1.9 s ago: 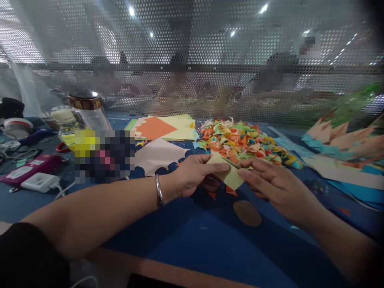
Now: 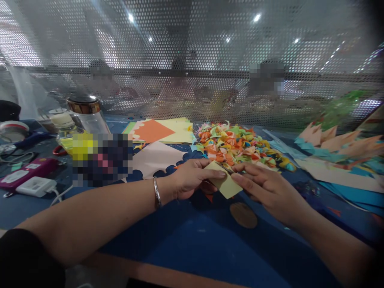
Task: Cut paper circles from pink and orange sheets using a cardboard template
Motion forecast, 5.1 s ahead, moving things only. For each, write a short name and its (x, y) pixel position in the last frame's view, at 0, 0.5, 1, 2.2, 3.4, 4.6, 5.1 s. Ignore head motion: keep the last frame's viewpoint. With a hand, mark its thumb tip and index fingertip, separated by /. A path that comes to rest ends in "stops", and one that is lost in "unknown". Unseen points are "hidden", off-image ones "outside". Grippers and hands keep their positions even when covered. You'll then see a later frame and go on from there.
pale yellow paper piece: (224, 180) (225, 181) (225, 181) (205, 162) stops
small dark scissors: (229, 169) (229, 169) (230, 169) (228, 172) (234, 180) hidden hidden
thin yellow paper strip: hidden hidden hidden (223, 172) (220, 179) (225, 178) (225, 179)
left hand: (232, 177)/(223, 175) (231, 178)/(225, 176) (231, 178)/(226, 176) (199, 150)/(201, 140) (214, 168)/(215, 164) (238, 183)/(218, 163) (230, 188)/(224, 166)
right hand: (231, 174)/(231, 182) (229, 174)/(233, 183) (227, 176)/(231, 182) (227, 178)/(228, 181) (234, 184)/(239, 182) (231, 184)/(228, 187) (227, 182)/(228, 188)

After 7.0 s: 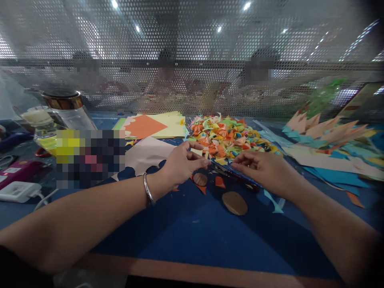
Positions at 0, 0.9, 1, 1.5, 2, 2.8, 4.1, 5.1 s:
small dark scissors: (236, 176) (231, 173) (231, 173) (233, 173) (229, 174) (222, 171) stops
thin yellow paper strip: (206, 157) (200, 155) (200, 155) (200, 156) (205, 163) (212, 179) (213, 178) (212, 182)
left hand: (211, 163)/(203, 150) (215, 169)/(208, 156) (216, 170)/(209, 157) (216, 168)/(209, 158) (215, 172)/(210, 163) (221, 161)/(212, 174) (218, 171)/(222, 173) (219, 184)/(221, 174)
right hand: (228, 163)/(235, 168) (236, 172)/(240, 176) (237, 173)/(241, 177) (242, 176)/(246, 178) (234, 173)/(239, 176) (226, 178)/(228, 181) (226, 175)/(226, 181) (222, 183)/(229, 190)

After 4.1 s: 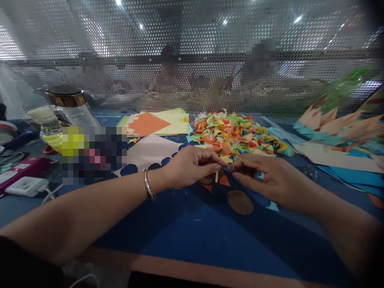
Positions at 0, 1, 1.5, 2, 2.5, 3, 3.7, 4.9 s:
thin yellow paper strip: (217, 176) (216, 181) (217, 180) (217, 181) (216, 178) hidden hidden (213, 165)
left hand: (222, 169)/(226, 171) (223, 182)/(226, 172) (227, 176)/(227, 170) (223, 181)/(222, 173) (220, 181)/(219, 172) (218, 176)/(219, 172) (214, 179)/(218, 169) (218, 175)/(212, 155)
right hand: (231, 174)/(231, 179) (226, 182)/(233, 189) (227, 181)/(231, 187) (225, 181)/(232, 187) (224, 181)/(231, 187) (228, 180)/(235, 187) (225, 180)/(233, 186) (229, 175)/(232, 183)

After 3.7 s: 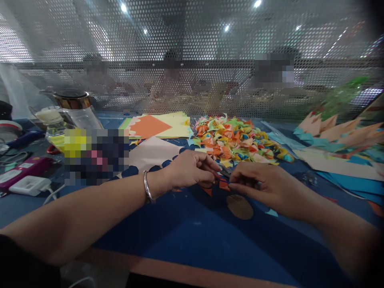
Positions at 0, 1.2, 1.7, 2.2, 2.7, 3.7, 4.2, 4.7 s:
small dark scissors: (227, 174) (227, 173) (227, 172) (229, 173) (241, 180) stops
thin yellow paper strip: hidden (214, 169) (210, 167) (206, 158) (211, 164) hidden hidden hidden
left hand: (214, 183)/(218, 172) (218, 178)/(213, 158) (214, 173)/(208, 152) (204, 160)/(198, 145) (213, 169)/(209, 152) (218, 200)/(223, 199) (216, 198)/(220, 200) (214, 203)/(217, 206)
right hand: (225, 184)/(233, 190) (229, 178)/(232, 186) (229, 178)/(234, 186) (231, 175)/(236, 182) (234, 163)/(238, 171) (225, 169)/(225, 175) stops

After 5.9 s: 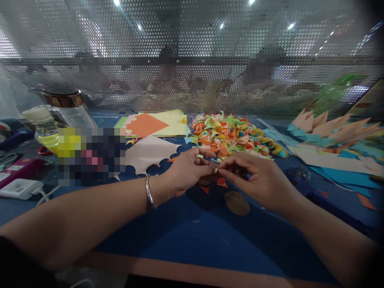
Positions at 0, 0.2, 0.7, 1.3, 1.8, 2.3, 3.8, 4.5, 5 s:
thin yellow paper strip: (216, 170) (216, 169) (216, 169) (217, 169) (218, 166) (222, 162) (220, 165) stops
left hand: (219, 171)/(214, 158) (216, 176)/(216, 160) (221, 177)/(216, 160) (218, 175)/(216, 168) (221, 168)/(217, 164) (214, 170)/(216, 163) (223, 172)/(215, 164) (220, 171)/(217, 165) (230, 172)/(214, 163)
right hand: (218, 170)/(220, 177) (220, 170)/(221, 176) (218, 171)/(220, 177) (220, 173)/(222, 179) (219, 168)/(219, 173) (226, 160)/(230, 166) (224, 167)/(224, 173) (224, 169)/(221, 173) (223, 172)/(221, 174)

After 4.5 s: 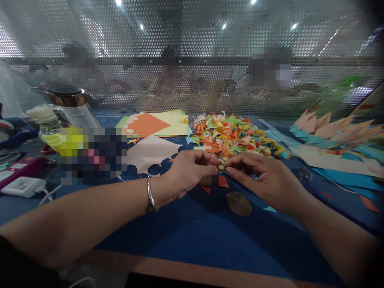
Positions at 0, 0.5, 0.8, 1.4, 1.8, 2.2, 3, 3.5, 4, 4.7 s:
thin yellow paper strip: (221, 166) (221, 166) (221, 165) (221, 165) (222, 180) (219, 193) stops
small orange paper scrap: (223, 182) (223, 182) (223, 182) (223, 182) (223, 182) (221, 183) (222, 170) (222, 164) (224, 166) (225, 168)
left hand: (222, 171)/(219, 165) (232, 172)/(216, 163) (231, 172)/(215, 164) (226, 171)/(217, 164) (219, 183)/(222, 185) (214, 185)/(220, 186) (220, 162)/(216, 162) (228, 158)/(217, 155) (234, 162)/(220, 156) (231, 169)/(219, 158)
right hand: (226, 169)/(223, 173) (225, 172)/(223, 175) (223, 169)/(224, 173) (225, 170)/(225, 175) (224, 177)/(230, 186) (222, 175)/(228, 184) (227, 169)/(228, 177) (226, 171)/(224, 170) (230, 168)/(226, 168) (231, 166)/(228, 167)

